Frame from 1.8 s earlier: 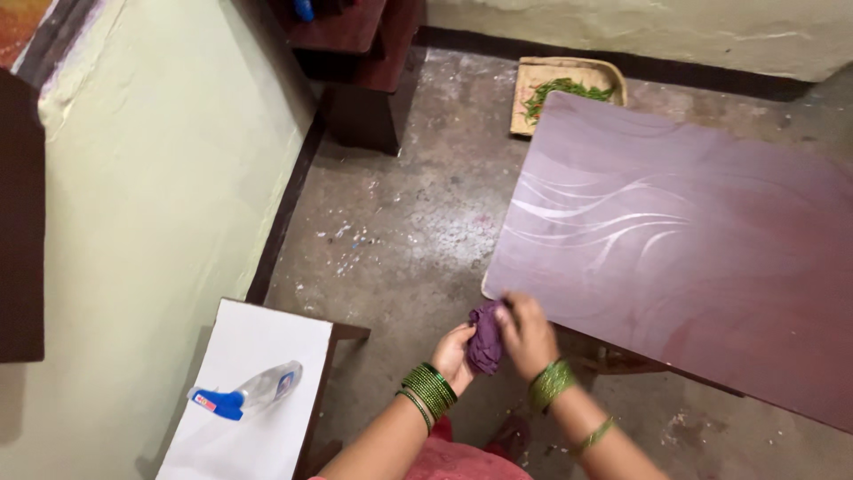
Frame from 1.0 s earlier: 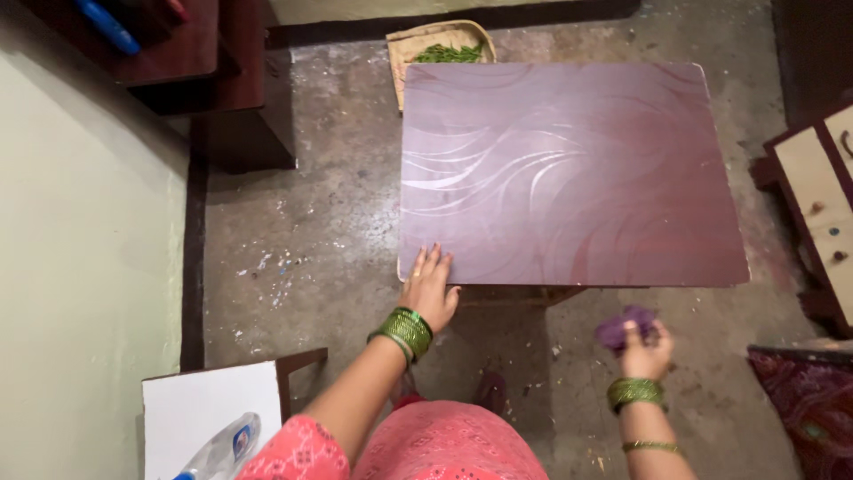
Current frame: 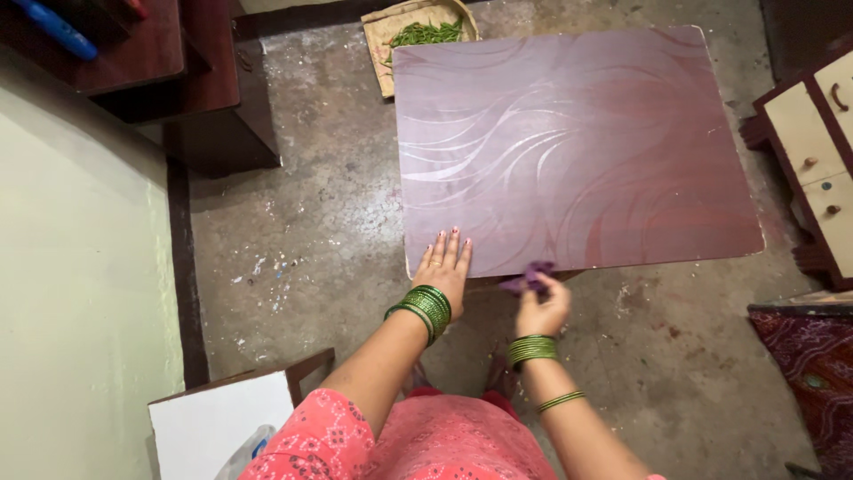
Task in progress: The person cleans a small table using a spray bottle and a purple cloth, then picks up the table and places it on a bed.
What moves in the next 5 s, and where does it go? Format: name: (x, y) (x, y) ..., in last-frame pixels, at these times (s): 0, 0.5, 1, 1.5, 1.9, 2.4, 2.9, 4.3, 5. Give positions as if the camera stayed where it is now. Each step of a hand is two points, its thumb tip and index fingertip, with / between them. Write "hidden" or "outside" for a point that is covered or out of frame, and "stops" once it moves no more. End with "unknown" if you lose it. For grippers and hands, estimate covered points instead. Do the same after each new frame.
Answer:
small maroon table: (566, 149) (566, 149) (566, 149) (566, 149) (566, 149) (566, 149) (566, 152) (568, 122) (686, 108)
purple cloth: (529, 280) (501, 309) (561, 248) (512, 241) (644, 208) (767, 190) (724, 158) (762, 142) outside
left hand: (454, 295)/(466, 239) (454, 302)/(467, 250) (477, 295)/(467, 239) (501, 289)/(470, 225) (514, 276)/(478, 219) (504, 258)/(474, 219) (438, 199)/(395, 184) (365, 93)/(367, 123) (462, 11)/(453, 34)
right hand: (525, 283)/(538, 275) (507, 304)/(512, 291) (559, 258)/(566, 240) (528, 270)/(509, 242) (653, 234)/(638, 207) (763, 205)/(762, 189) (727, 165)/(737, 151) (767, 115)/(764, 110) outside

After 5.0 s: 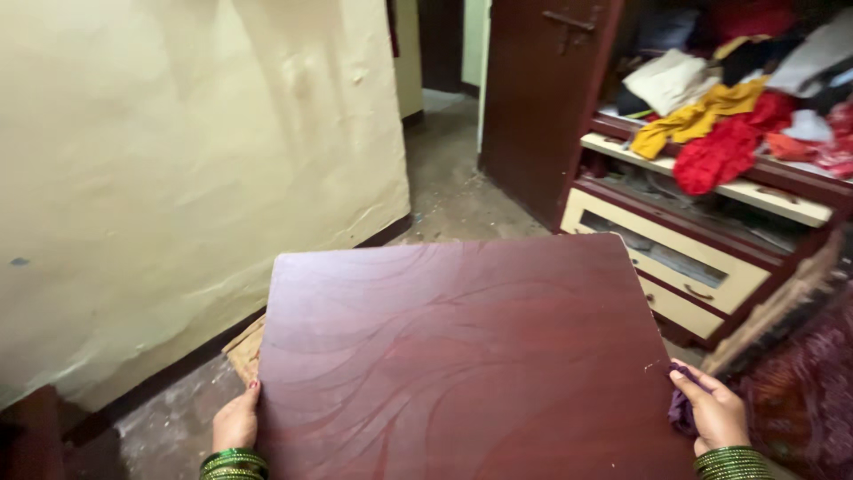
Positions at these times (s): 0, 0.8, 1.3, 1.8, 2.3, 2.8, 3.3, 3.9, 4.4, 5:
small maroon table: (460, 373) outside outside hidden hidden hidden hidden hidden hidden hidden
purple cloth: (682, 403) outside hidden hidden hidden hidden hidden hidden hidden hidden
left hand: (256, 383)/(261, 395) (576, 381)/(568, 376) outside/(831, 457) outside unknown
right hand: (674, 375)/(672, 363) outside unknown

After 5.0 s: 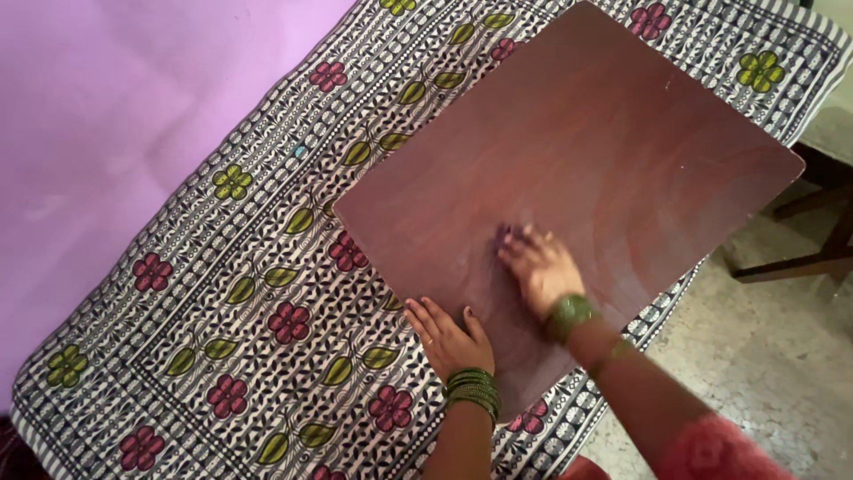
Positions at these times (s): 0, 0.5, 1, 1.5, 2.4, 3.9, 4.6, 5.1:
purple cloth: (505, 240) (499, 314) (529, 206) (507, 290) (507, 282) (494, 304) (490, 230) (536, 302)
left hand: (465, 309)/(420, 299) (468, 305)/(422, 292) (472, 305)/(424, 295) (472, 302)/(425, 291) (470, 308)/(424, 296) (468, 309)/(422, 300) (459, 308)/(414, 300) (453, 292)/(408, 283)
right hand: (523, 267)/(504, 248) (507, 346)/(492, 320) (532, 224)/(517, 213) (519, 322)/(498, 300) (518, 305)/(502, 294) (502, 330)/(485, 313) (500, 254)/(481, 237) (556, 330)/(523, 309)

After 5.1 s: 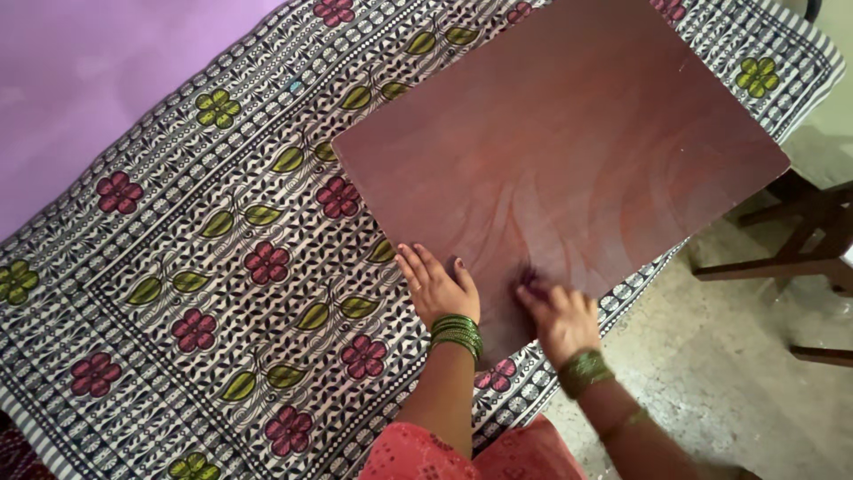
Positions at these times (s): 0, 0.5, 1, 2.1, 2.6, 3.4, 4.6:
purple cloth: (534, 284) (541, 276) (549, 210) (542, 190) (710, 133) (421, 102) (542, 277)
left hand: (457, 261)/(413, 246) (457, 260)/(412, 246) (458, 260)/(414, 246) (448, 259)/(406, 239) (448, 253)/(409, 233) (473, 259)/(438, 230) (475, 271)/(478, 271)
right hand: (549, 313)/(520, 288) (547, 307)/(524, 280) (560, 236)/(535, 213) (547, 224)/(536, 197) (701, 154)/(696, 134) (432, 133)/(416, 110) (572, 293)/(546, 281)

